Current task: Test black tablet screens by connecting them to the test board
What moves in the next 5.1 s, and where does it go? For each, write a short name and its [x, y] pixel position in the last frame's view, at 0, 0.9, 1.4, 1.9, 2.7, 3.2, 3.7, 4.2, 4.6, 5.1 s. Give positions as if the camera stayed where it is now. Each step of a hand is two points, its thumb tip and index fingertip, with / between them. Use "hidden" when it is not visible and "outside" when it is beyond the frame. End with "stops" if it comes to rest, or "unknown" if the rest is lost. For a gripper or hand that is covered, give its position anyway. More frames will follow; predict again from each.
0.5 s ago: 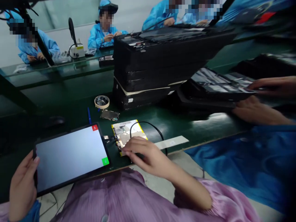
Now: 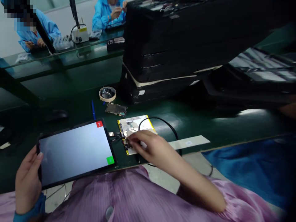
black tablet screen assembly: [75, 152] [82, 152] [80, 151] [78, 152] [76, 155] [77, 153] [77, 153] [77, 153] [79, 152] [80, 151]
left hand: [43, 151]/[38, 143] [45, 152]/[43, 142] [46, 153]/[43, 142] [46, 151]/[42, 142] [45, 152]/[40, 144] [46, 151]/[39, 142] [47, 150]/[37, 142] [48, 149]/[38, 143] [47, 150]/[38, 142] [47, 150]/[41, 141]
right hand: [135, 139]/[130, 141] [111, 162]/[110, 167] [100, 177]/[82, 174] [144, 135]/[142, 132] [144, 155]/[136, 155] [127, 144]/[116, 144] [125, 134]/[114, 134] [123, 135]/[113, 135] [119, 138]/[113, 136] [115, 140]/[112, 141]

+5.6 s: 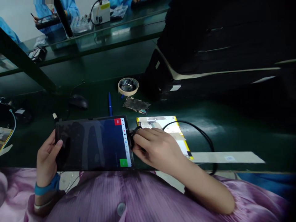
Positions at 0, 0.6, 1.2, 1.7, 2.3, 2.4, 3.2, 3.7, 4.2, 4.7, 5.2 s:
looped black USB cable: [192, 125] [194, 126] [193, 125] [193, 126] [192, 125] [192, 124] [191, 125] [178, 120] stops
right hand: [138, 140]/[136, 147] [142, 142]/[135, 144] [139, 137]/[131, 137] [137, 139]/[130, 137] [135, 139]/[132, 142] [135, 139]/[132, 144] [133, 159]/[147, 169] [152, 147]/[147, 147] [105, 176]/[92, 174] [101, 170]/[92, 174] [124, 121]/[117, 118]

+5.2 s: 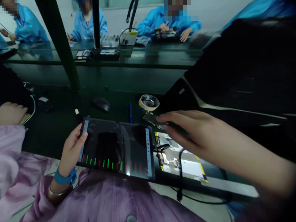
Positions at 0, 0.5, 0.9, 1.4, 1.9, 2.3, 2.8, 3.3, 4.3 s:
black tablet screen assembly: [117, 147] [117, 149] [117, 151] [117, 151] [117, 151] [117, 151] [117, 151] [117, 151] [105, 145]
black wired mouse: [101, 104] [96, 103] [113, 94] [180, 90] [247, 154] [255, 155] [274, 175] stops
left hand: [87, 131]/[85, 122] [87, 132]/[86, 123] [91, 107]/[88, 103] [95, 50]/[97, 60] unknown
right hand: [165, 130]/[155, 125] [96, 109]/[100, 101] [110, 102]/[114, 95] [184, 104]/[187, 79] [264, 163]/[277, 153] [255, 153]/[264, 139] [249, 163]/[229, 149] [246, 183]/[219, 171] [158, 152]/[150, 148]

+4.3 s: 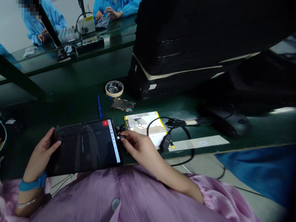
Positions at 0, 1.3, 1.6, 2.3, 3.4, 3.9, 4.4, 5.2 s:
black tablet screen assembly: [84, 147] [92, 145] [89, 144] [83, 146] [91, 144] [93, 146] [89, 144] [89, 144]
left hand: [61, 139]/[54, 127] [46, 142]/[51, 135] [57, 143]/[52, 131] [57, 140]/[49, 131] [56, 142]/[52, 131] [48, 142]/[50, 135] stops

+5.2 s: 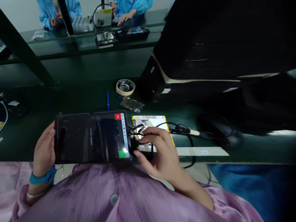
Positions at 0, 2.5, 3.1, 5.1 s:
black tablet screen assembly: [92, 137] hidden [85, 141] [66, 158]
right hand: [135, 148]/[139, 141] [149, 129]/[143, 124] [139, 130]/[134, 129] [123, 131]/[114, 132]

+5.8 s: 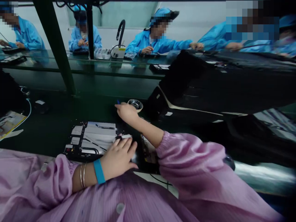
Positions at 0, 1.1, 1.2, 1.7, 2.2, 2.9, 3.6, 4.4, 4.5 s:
black tablet screen assembly: [102, 142] [99, 140] [99, 141] [94, 118] [92, 78] stops
black tablet screen assembly: [236, 62] [236, 62] [236, 62] [236, 62] [236, 62] [236, 62] [260, 35] [98, 143] [97, 144]
blue pen: [118, 103] [153, 168] [154, 169] [177, 157] [125, 134] [124, 123] [122, 113] stops
left hand: [139, 167]/[136, 142] [117, 169]/[111, 136] [117, 169]/[111, 135] [94, 130]/[100, 126] [133, 99]/[133, 96] [182, 74]/[180, 73] [179, 44]/[167, 32] [61, 144]/[69, 138] unknown
right hand: [120, 107]/[116, 105] [128, 153]/[129, 158] [128, 155]/[130, 159] [148, 142]/[149, 147] [132, 126]/[127, 125] [118, 113]/[119, 107] unknown

